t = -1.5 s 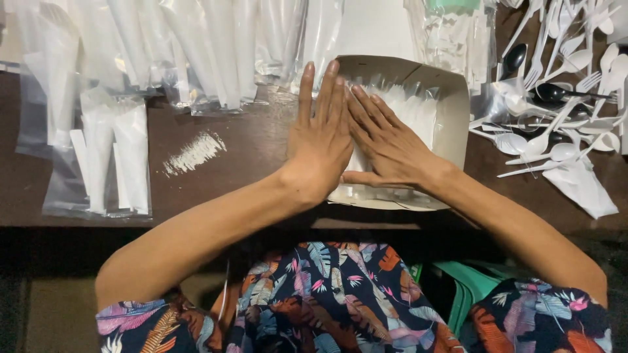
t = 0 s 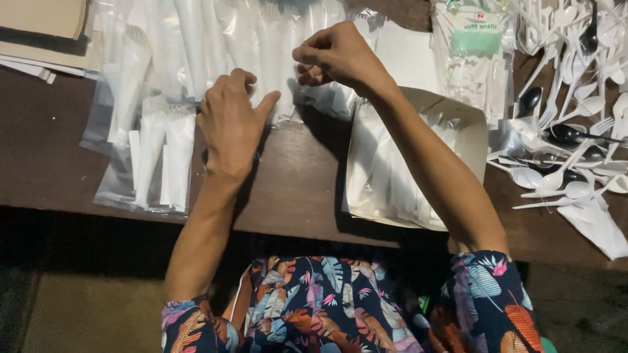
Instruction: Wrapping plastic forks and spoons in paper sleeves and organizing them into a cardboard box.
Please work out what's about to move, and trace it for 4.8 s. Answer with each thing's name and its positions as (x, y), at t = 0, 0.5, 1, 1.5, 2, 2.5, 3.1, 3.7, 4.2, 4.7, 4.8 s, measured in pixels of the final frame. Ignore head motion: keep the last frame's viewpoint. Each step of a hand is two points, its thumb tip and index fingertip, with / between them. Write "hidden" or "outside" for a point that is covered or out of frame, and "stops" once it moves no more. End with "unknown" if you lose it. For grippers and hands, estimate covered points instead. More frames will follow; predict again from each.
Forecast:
paper-wrapped fork in clear plastic sleeve: (286, 69) (286, 69) (268, 70) (267, 69) (276, 77) (298, 69) (428, 129) (397, 149) (399, 156) stops
left hand: (276, 97)/(249, 85) (271, 104)/(252, 87) (272, 106)/(255, 89) (282, 98)/(243, 77) (279, 91)/(267, 80) (298, 100)/(294, 89) (415, 162)/(403, 162) (398, 191)/(400, 138) (385, 194)/(395, 145) (384, 173)/(385, 152) (383, 174)/(384, 153)
right hand: (294, 54)/(299, 64) (263, 59)/(275, 64) (257, 45)/(276, 44) (262, 38)/(275, 44) (274, 38)/(282, 36) (297, 10)/(313, 17) (444, 71)/(459, 66) (405, 118)/(409, 115) (405, 127)/(425, 105) (388, 172)/(389, 124) (387, 175)/(387, 123)

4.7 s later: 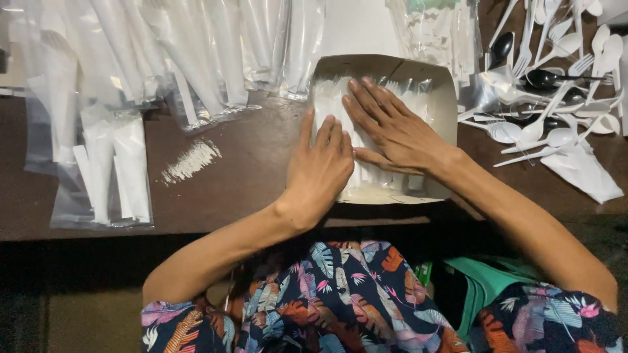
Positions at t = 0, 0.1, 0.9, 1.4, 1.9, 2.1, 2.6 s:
paper-wrapped fork in clear plastic sleeve: (258, 34) (258, 34) (258, 34) (258, 34) (179, 57) (170, 55) (231, 43)
left hand: (348, 153)/(345, 131) (346, 153)/(344, 132) (183, 77)/(165, 81) (195, 88)/(163, 86) (191, 85)/(163, 79) (188, 78)/(148, 69) (225, 58)/(229, 58)
right hand: (351, 151)/(345, 99) (350, 154)/(343, 99) (200, 31)/(201, 28) (150, 34)/(169, 14) (148, 18)/(159, 15) (147, 10)/(156, 11) outside

